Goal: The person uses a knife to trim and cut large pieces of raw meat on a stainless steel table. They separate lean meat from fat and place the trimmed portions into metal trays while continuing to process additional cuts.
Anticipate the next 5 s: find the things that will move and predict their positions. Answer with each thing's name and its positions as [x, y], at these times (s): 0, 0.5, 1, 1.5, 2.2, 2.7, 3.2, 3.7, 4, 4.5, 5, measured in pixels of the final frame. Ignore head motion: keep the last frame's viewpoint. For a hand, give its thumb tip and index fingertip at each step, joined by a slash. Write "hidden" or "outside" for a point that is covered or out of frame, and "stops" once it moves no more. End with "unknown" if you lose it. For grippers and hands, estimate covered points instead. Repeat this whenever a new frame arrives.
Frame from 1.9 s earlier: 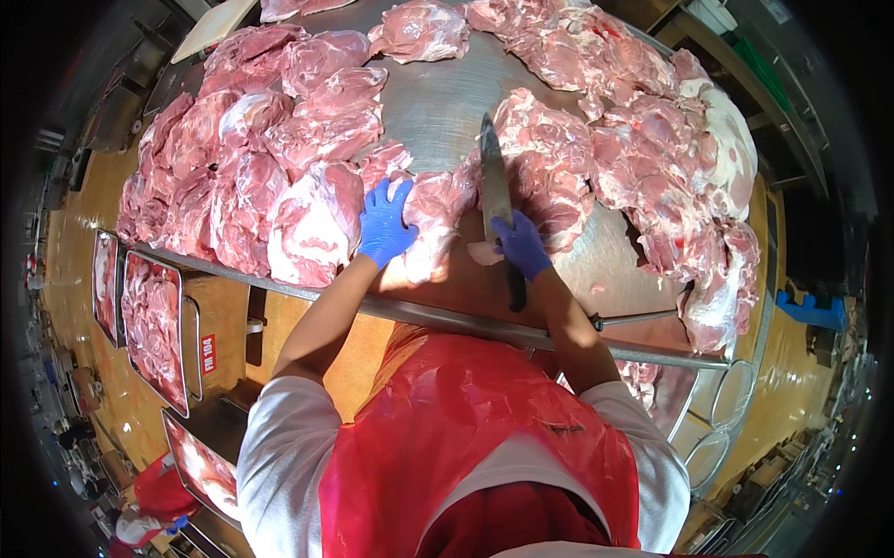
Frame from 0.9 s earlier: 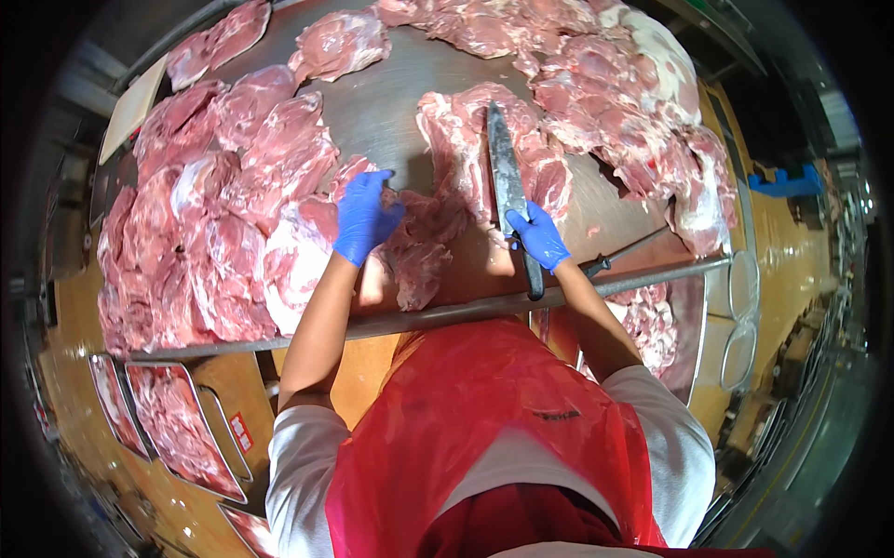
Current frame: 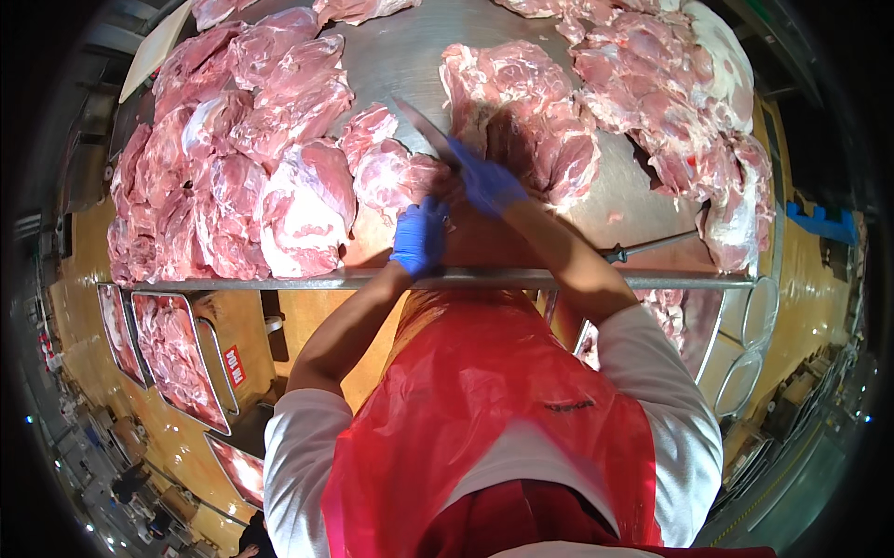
large black-handled butcher knife: [447, 149] [438, 141] [643, 279] [700, 452] [588, 125] [587, 124] [567, 133] [560, 131] [494, 134] [412, 144] [488, 148]
ragged fatty meat offcut: [394, 173] [376, 181] [553, 175] [700, 364] hidden hidden hidden hidden hidden hidden hidden
broad boneless meat cut: [520, 119] [520, 119] [520, 119] [520, 119] [527, 112] [496, 116] [504, 114] [488, 100] [492, 77] [466, 97] [466, 97]
thin strip of fat: hidden hidden hidden hidden hidden hidden hidden [444, 173] [434, 154] [431, 167] [526, 144]
left hand: [440, 227]/[442, 212] [359, 171]/[357, 139] [591, 119]/[625, 41] [690, 429]/[709, 412] [516, 187]/[478, 152] [423, 153]/[405, 137] [456, 148]/[427, 134] [496, 184]/[473, 164] [431, 169]/[424, 171] [439, 155]/[433, 157] [641, 114]/[643, 108]
right hand: [469, 177]/[457, 140] [447, 184]/[454, 142] [629, 300]/[660, 280] [702, 442]/[700, 439] [581, 130]/[578, 122] [578, 136]/[572, 126] [560, 139]/[555, 135] [555, 147]/[554, 144] [507, 156]/[498, 136] [444, 181]/[426, 158] [484, 175]/[482, 152]

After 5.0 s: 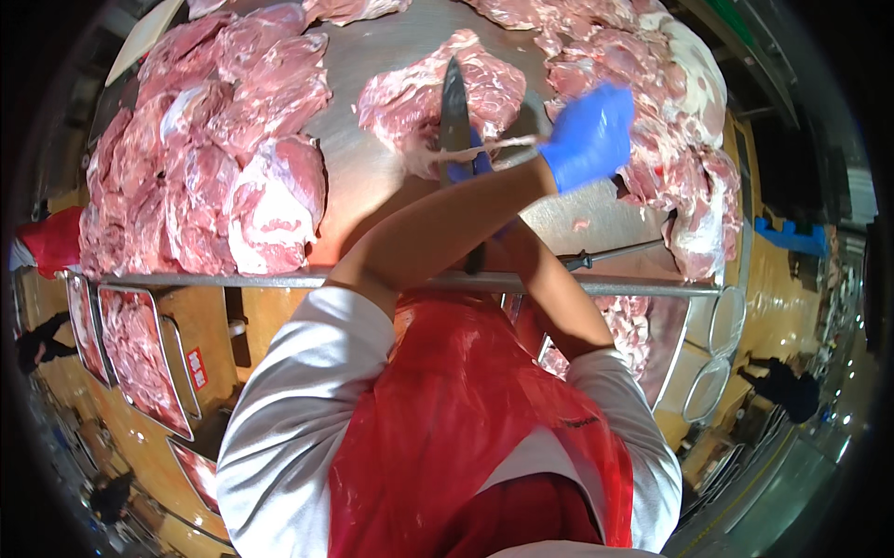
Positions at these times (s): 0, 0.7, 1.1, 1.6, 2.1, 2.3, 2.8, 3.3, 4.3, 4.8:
large black-handled butcher knife: [458, 151] [566, 155] [474, 137] [477, 108] [464, 195] [437, 147] [566, 154] [523, 115] [510, 151] [537, 119]
broad boneless meat cut: [440, 100] [485, 121] [459, 117] [460, 114] [448, 108] [448, 108] [432, 109] [461, 112] [448, 126] [442, 145]
left hand: [610, 121]/[612, 116] [472, 138]/[458, 114] [393, 75]/[392, 68] [405, 159]/[388, 153] [362, 165]/[357, 166] [519, 186]/[528, 168] [360, 103]/[362, 97] [443, 69]/[433, 72] [470, 87]/[474, 64] [419, 194]/[401, 171]
right hand: [452, 176]/[452, 155] [543, 159]/[548, 154] [465, 154]/[469, 149] [471, 123]/[469, 110] [475, 199]/[458, 165] [457, 198]/[452, 164] [568, 163]/[569, 157] [518, 121]/[518, 118] [509, 146]/[509, 143] [532, 117]/[527, 112]

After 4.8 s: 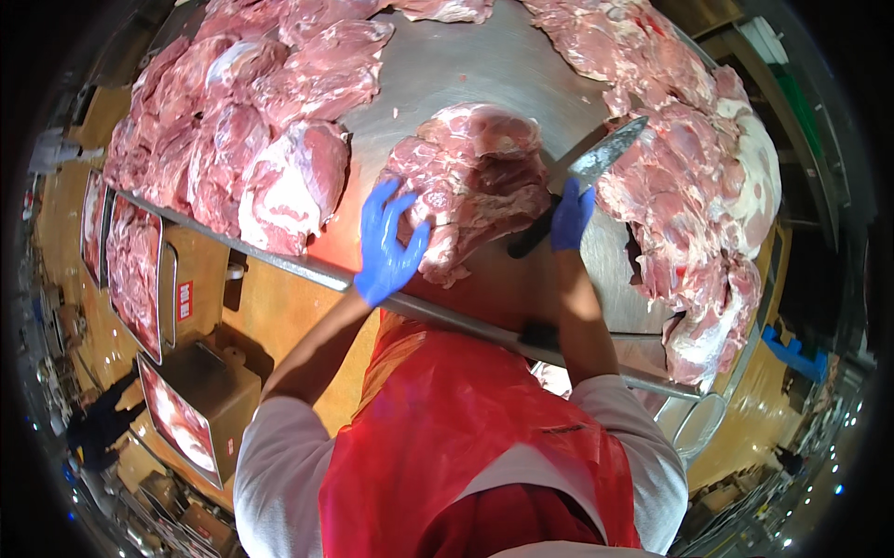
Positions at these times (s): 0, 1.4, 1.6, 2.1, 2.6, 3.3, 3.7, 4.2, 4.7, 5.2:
large black-handled butcher knife: [577, 179] [462, 216] [509, 270] [442, 131] [466, 253] [535, 316] [549, 378] [553, 246] [540, 201] [564, 430]
broad boneless meat cut: [468, 181] [484, 153] [484, 154] [501, 154] [502, 157] [500, 177] [500, 177] [488, 215] [434, 91] [447, 41]
flat fatty meat trimming: hidden hidden hidden [420, 175] [426, 177] [602, 297] hidden hidden hidden hidden
left hand: [429, 225]/[417, 197] [422, 204]/[415, 197] [418, 200]/[404, 192] [430, 205]/[424, 195] [427, 189]/[423, 183] [618, 377]/[622, 356] [589, 339]/[609, 321] [449, 277]/[460, 228] [431, 138]/[401, 102] [571, 366]/[587, 356]
right hand: [572, 176]/[570, 168] [494, 271]/[484, 234] [529, 304]/[530, 259] [445, 160]/[448, 121] [468, 264]/[475, 229] [514, 333]/[530, 312] [530, 386]/[534, 381] [544, 242]/[554, 234] [519, 210]/[522, 202] [548, 429]/[547, 429]

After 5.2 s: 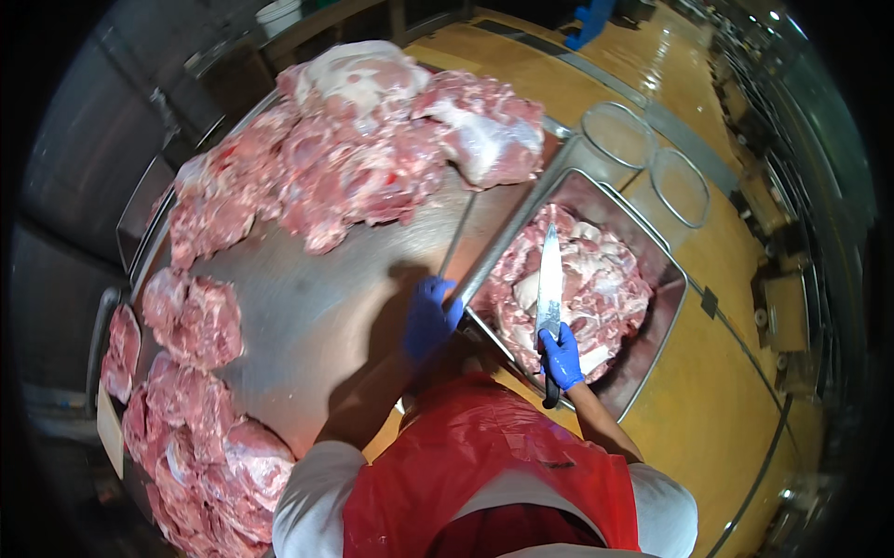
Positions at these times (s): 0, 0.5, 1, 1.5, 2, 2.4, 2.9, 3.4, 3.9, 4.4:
large black-handled butcher knife: [549, 314] [582, 305] [496, 253] [441, 133] [425, 151] [379, 254] [301, 268] [297, 249] [349, 188] [369, 178]
large meat slab with blood spot: [356, 170] [356, 170] [356, 170] [366, 178] [363, 200] [316, 268] [312, 321] [298, 298] [331, 262] [317, 263]
left hand: [460, 304]/[452, 286] [471, 286]/[468, 274] [407, 276]/[400, 262] [379, 155]/[368, 142] [369, 162]/[364, 160] [321, 264]/[315, 244] [303, 397]/[303, 387] [299, 311]/[273, 306] [339, 277]/[315, 276] [294, 296]/[271, 289]
right hand: [541, 332]/[544, 333] [574, 318]/[575, 320] [497, 266]/[495, 266] [437, 139]/[438, 138] [419, 158]/[426, 156] [381, 262]/[389, 261] [314, 272]/[315, 266] [298, 258]/[298, 258] [344, 194]/[348, 193] [365, 183]/[377, 175]

